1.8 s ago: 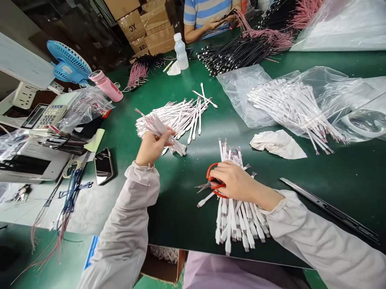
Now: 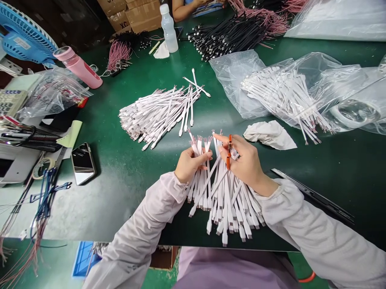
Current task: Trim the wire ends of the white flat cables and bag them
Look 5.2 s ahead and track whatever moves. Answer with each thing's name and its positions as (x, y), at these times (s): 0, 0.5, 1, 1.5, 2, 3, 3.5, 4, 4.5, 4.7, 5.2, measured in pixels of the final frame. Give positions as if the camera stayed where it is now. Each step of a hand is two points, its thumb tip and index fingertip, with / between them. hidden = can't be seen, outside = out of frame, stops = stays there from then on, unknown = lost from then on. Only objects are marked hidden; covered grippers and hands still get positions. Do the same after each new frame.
orange-handled scissors: (229, 151) (229, 150) (230, 147) (226, 144) (229, 143) (226, 148) (226, 148) (224, 154) (219, 163) stops
left hand: (215, 153)/(209, 152) (215, 154)/(209, 153) (217, 153)/(211, 153) (215, 153)/(211, 153) (218, 156)/(209, 153) (213, 151)/(207, 149) (213, 151)/(207, 149) (211, 149)/(206, 148) (210, 149)/(206, 141) stops
right hand: (222, 148)/(211, 137) (222, 146)/(213, 139) (217, 144)/(214, 142) (210, 144)/(212, 145) (214, 142)/(214, 142) (221, 147)/(210, 140) (218, 147)/(211, 140) (208, 158)/(213, 161) (202, 166)/(219, 181) stops

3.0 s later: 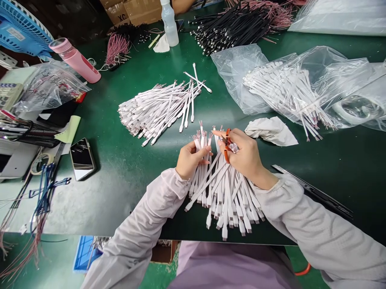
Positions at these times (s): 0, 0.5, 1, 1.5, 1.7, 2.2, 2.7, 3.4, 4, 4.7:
orange-handled scissors: (227, 144) (228, 144) (225, 150) (220, 159) (220, 158) (219, 158) (217, 159) (219, 159) stops
left hand: (214, 147)/(207, 145) (214, 147)/(207, 145) (212, 145)/(207, 144) (212, 144)/(207, 137) (211, 145)/(207, 138) (212, 145)/(208, 137) (213, 144)/(208, 138) (212, 144)/(208, 137) (214, 144)/(207, 145) (212, 143)/(204, 148)
right hand: (223, 142)/(211, 136) (219, 143)/(212, 136) (209, 154)/(214, 157) (203, 161)/(220, 176) (203, 162)/(220, 177) (204, 159)/(219, 176) (202, 159)/(215, 172) (205, 160)/(211, 172) (206, 157)/(217, 170) (205, 158)/(208, 167)

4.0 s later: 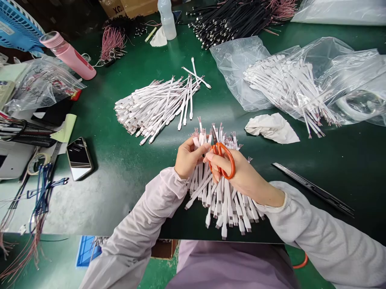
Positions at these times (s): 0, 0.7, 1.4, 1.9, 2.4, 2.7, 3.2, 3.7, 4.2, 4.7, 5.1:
left hand: (213, 143)/(206, 143) (211, 141)/(203, 146) (212, 141)/(202, 146) (212, 142)/(203, 147) (211, 141)/(204, 145) (211, 141)/(205, 144) (210, 142)/(203, 146) (211, 141)/(204, 147) (212, 141)/(205, 148) (215, 143)/(204, 156) (214, 144)/(205, 157)
right hand: (204, 156)/(216, 169) (204, 157)/(206, 167) (204, 159)/(212, 174) (204, 158)/(218, 177) (204, 158)/(215, 171) (204, 158)/(214, 172) (206, 156)/(210, 169) (207, 155)/(210, 167) (205, 156)/(218, 173) (207, 153)/(219, 170) (208, 153)/(221, 170)

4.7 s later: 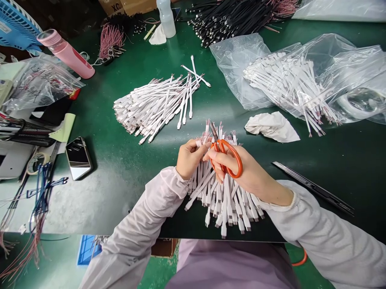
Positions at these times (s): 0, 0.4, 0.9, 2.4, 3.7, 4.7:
orange-handled scissors: (224, 152) (224, 152) (226, 150) (219, 159) (221, 156) (218, 159)
left hand: (214, 142)/(203, 155) (214, 143)/(204, 156) (215, 144)/(209, 151) (209, 140)/(203, 142) (207, 137)/(206, 139) (205, 136)/(203, 145)
right hand: (206, 153)/(218, 169) (207, 152)/(220, 169) (209, 150)/(223, 167) (204, 160)/(206, 170) (205, 155)/(207, 166) (204, 163)/(204, 171)

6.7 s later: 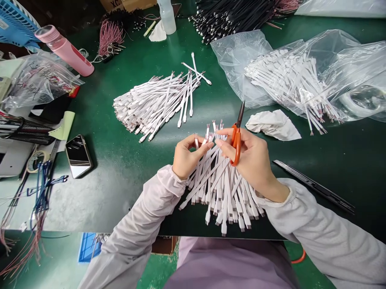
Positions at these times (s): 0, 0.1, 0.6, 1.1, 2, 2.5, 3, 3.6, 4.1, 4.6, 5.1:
orange-handled scissors: (237, 136) (238, 133) (233, 141) (232, 142) (185, 113) (128, 78) (120, 107) (242, 142) (225, 149) (235, 145) (236, 143)
bunch of white flat cables: (200, 169) (201, 169) (200, 173) (201, 176) (200, 179) (207, 167) (198, 174) (195, 175) (195, 173) stops
single white flat cable: hidden hidden hidden hidden (210, 168) (135, 140) (107, 171) stops
left hand: (214, 143)/(206, 148) (217, 146)/(209, 151) (219, 147)/(212, 150) (219, 148)/(214, 151) (218, 146)/(214, 150) (215, 146)/(218, 145) (209, 140)/(209, 140) (214, 145)/(209, 150) (211, 143)/(206, 148) stops
right hand: (215, 143)/(218, 139) (216, 139)/(218, 140) (217, 140)/(226, 146) (216, 142)/(225, 151) unknown

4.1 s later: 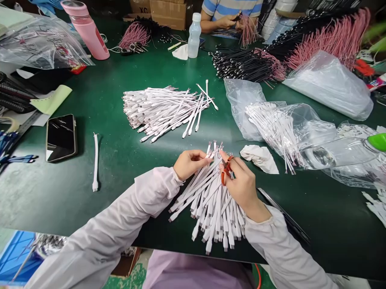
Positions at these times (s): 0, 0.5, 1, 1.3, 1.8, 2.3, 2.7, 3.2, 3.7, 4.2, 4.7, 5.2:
orange-handled scissors: (226, 169) (235, 167) (236, 166) (225, 171) (205, 179) (200, 181) stops
bunch of white flat cables: hidden hidden hidden hidden hidden hidden (160, 103) (161, 99) (159, 80) (115, 49) (145, 79) (149, 47)
left hand: (216, 160)/(208, 164) (218, 162)/(210, 165) (217, 161)/(210, 163) (218, 163)/(211, 163) (189, 128)/(191, 123) (194, 119)/(194, 114) (167, 112)/(166, 105) (169, 114)/(167, 96) (161, 86)/(157, 81) (139, 48)/(129, 50) (160, 65)/(154, 67) (169, 37)/(162, 44)
right hand: (225, 166)/(217, 151) (223, 164)/(219, 154) (225, 164)/(221, 155) (220, 165)/(214, 154) (208, 177)/(196, 170) (202, 178)/(198, 182) (202, 179)/(196, 180) (201, 177)/(194, 179) (201, 176)/(193, 179) (201, 178)/(195, 180) (199, 177)/(193, 178) (199, 177)/(191, 177)

